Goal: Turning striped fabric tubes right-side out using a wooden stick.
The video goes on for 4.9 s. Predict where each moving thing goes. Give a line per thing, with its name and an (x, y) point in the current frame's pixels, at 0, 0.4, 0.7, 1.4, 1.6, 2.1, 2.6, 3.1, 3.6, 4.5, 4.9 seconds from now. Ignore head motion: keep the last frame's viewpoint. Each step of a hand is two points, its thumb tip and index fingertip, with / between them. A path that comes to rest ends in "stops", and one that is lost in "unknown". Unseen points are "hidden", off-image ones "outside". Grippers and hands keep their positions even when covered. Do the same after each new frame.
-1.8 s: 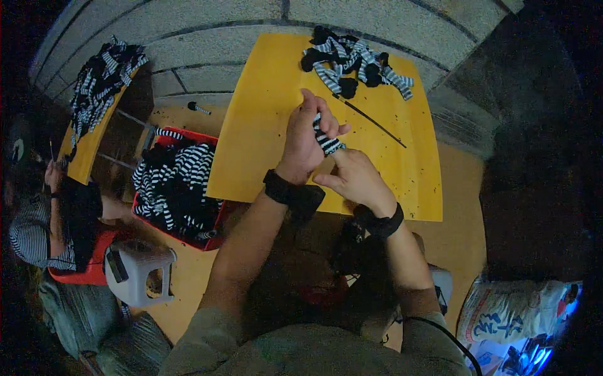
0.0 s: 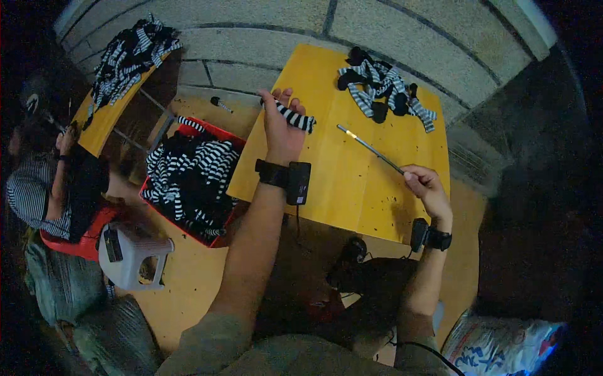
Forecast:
black-and-white striped fabric tube with black end: (290, 115) (310, 123) (315, 124) (337, 141) (334, 142) (343, 118) (330, 114) (323, 128) (319, 134) (337, 149) (343, 131)
thin dark wooden stick: (374, 151) (347, 152) (348, 154) (361, 158) (365, 159) (375, 163) (369, 156) (362, 159) (352, 163) hidden hidden
left hand: (260, 91)/(280, 93) (293, 91)/(305, 110) (311, 93)/(317, 116) (312, 96)/(321, 116) (314, 97)/(322, 121) (321, 99)/(332, 89) (302, 90)/(315, 87) (299, 94)/(314, 99) (299, 91)/(309, 124) (323, 104)/(332, 133) (308, 93)/(333, 98)
right hand: (406, 176)/(402, 173) (365, 171)/(361, 168) (354, 166)/(353, 162) (367, 168)/(363, 163) (357, 169)/(354, 162) (382, 166)/(370, 173) (385, 166)/(376, 172) (379, 171)/(371, 176) (368, 174)/(360, 180) (368, 172)/(362, 172) (375, 167)/(371, 166)

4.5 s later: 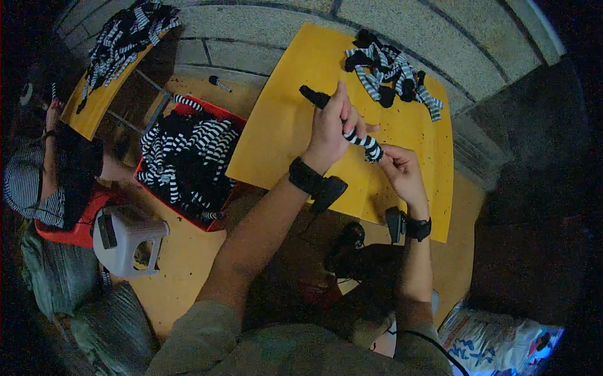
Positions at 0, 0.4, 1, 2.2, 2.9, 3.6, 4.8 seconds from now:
black-and-white striped fabric tube with black end: (347, 131) (354, 112) (348, 97) (339, 87) (325, 98) (350, 118) (331, 120)
thin dark wooden stick: hidden hidden (386, 141) (382, 133) (371, 139) hidden (367, 151)
left hand: (335, 83)/(343, 114) (320, 70)/(346, 77) (313, 67)/(334, 60) (323, 74)/(335, 71) (311, 64)/(329, 81) (346, 82)/(349, 107) (290, 65)/(312, 95)
right hand: (377, 156)/(371, 157) (384, 152)/(381, 150) (394, 154)/(389, 152) (395, 153)/(390, 149) (384, 158)/(381, 155) (377, 158)/(371, 156) (373, 161)/(366, 165)

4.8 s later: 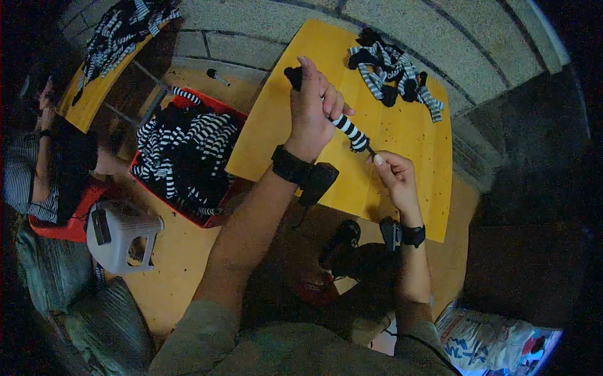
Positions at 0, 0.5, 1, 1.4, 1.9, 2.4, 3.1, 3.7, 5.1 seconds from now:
black-and-white striped fabric tube with black end: (337, 118) (345, 118) (341, 116) (347, 110) (363, 106) (372, 104) (365, 106) (354, 106) (346, 113)
left hand: (299, 60)/(318, 92) (325, 70)/(346, 104) (297, 64)/(330, 78) (329, 79)/(351, 96) (344, 70)/(350, 74) (354, 78)/(363, 78) (334, 70)/(339, 61) (324, 66)/(337, 66) (315, 69)/(329, 73)
right hand: (376, 161)/(369, 164) (371, 154)/(361, 155) (377, 162)/(367, 159) (369, 154)/(357, 155) (389, 155)/(381, 166) (392, 148)/(382, 153) (385, 150)/(376, 156) (383, 155)/(376, 165) (364, 154)/(357, 154)

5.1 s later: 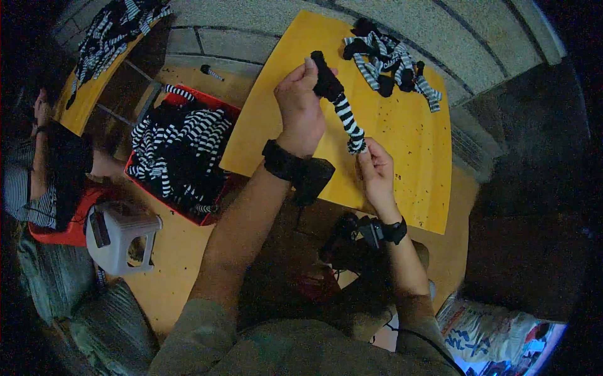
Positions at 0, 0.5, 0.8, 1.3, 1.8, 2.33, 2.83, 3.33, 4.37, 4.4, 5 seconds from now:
black-and-white striped fabric tube with black end: (341, 105) (350, 101) (351, 79) (399, 122) (395, 130) (200, 103) hidden hidden hidden hidden hidden
thin dark wooden stick: hidden hidden (403, 129) (444, 135) stops
black-and-white striped fabric tube with black end: hidden hidden hidden hidden hidden hidden hidden (384, 84) (372, 117) (367, 119) (368, 120)
left hand: (307, 60)/(323, 64) (334, 76)/(338, 74) (337, 74)/(342, 67) (383, 119)/(390, 106) (382, 122)/(382, 122) (164, 121)/(168, 121) (224, 88)/(234, 83) (320, 84)/(326, 83) (374, 123)/(375, 124) (371, 120)/(372, 120) (368, 119)/(360, 114)
right hand: (361, 146)/(353, 147) (392, 147)/(382, 146) (416, 150)/(413, 150) (412, 121)/(396, 115) (409, 124)/(400, 118) (395, 128)/(380, 128) (408, 131)/(399, 130) (382, 88)/(391, 91) (403, 135)/(405, 124) (395, 143)/(397, 131) (386, 133)/(382, 131)

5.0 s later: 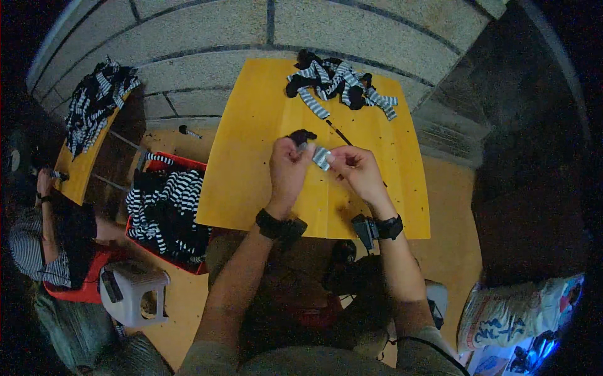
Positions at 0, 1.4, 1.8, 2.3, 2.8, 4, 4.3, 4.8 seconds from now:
black-and-white striped fabric tube with black end: (312, 150) (315, 143) (317, 145) (325, 154) (319, 158) (315, 152) (326, 166) (317, 167)
left hand: (312, 150)/(307, 146) (323, 162)/(323, 157) (319, 155)/(322, 154) (313, 161)/(323, 154) (313, 154)/(317, 156) (304, 154)/(308, 155) (314, 152)/(318, 161) (307, 148)/(314, 160)
right hand: (331, 159)/(328, 157) (332, 163)/(332, 157) (328, 160)/(327, 156) (338, 157)/(336, 157) (337, 159)/(331, 156) (330, 160)/(324, 158) (342, 169)/(336, 172) (334, 170)/(324, 171)

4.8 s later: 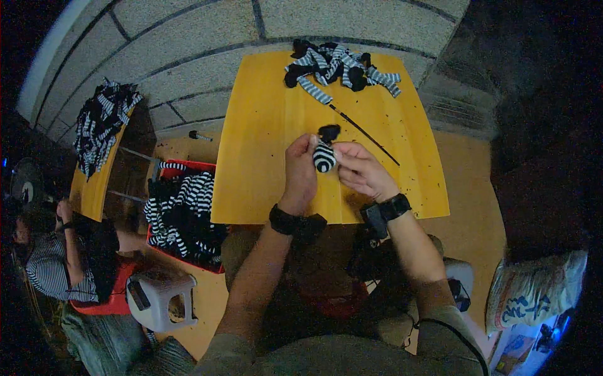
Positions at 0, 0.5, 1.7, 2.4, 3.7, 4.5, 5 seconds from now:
black-and-white striped fabric tube with black end: (324, 152) (293, 138) (324, 145) (327, 150) (308, 138) (287, 140) (288, 147)
left hand: (312, 135)/(321, 146) (277, 132)/(285, 135) (308, 132)/(316, 137) (309, 131)/(317, 141) (314, 130)/(317, 126) (288, 115)/(304, 143) (272, 116)/(284, 134)
right hand: (341, 153)/(332, 155) (335, 148)/(335, 144) (336, 136)/(334, 132) (337, 137)/(338, 134) (335, 137)/(334, 134) (340, 137)/(313, 140) (358, 120)/(310, 132)

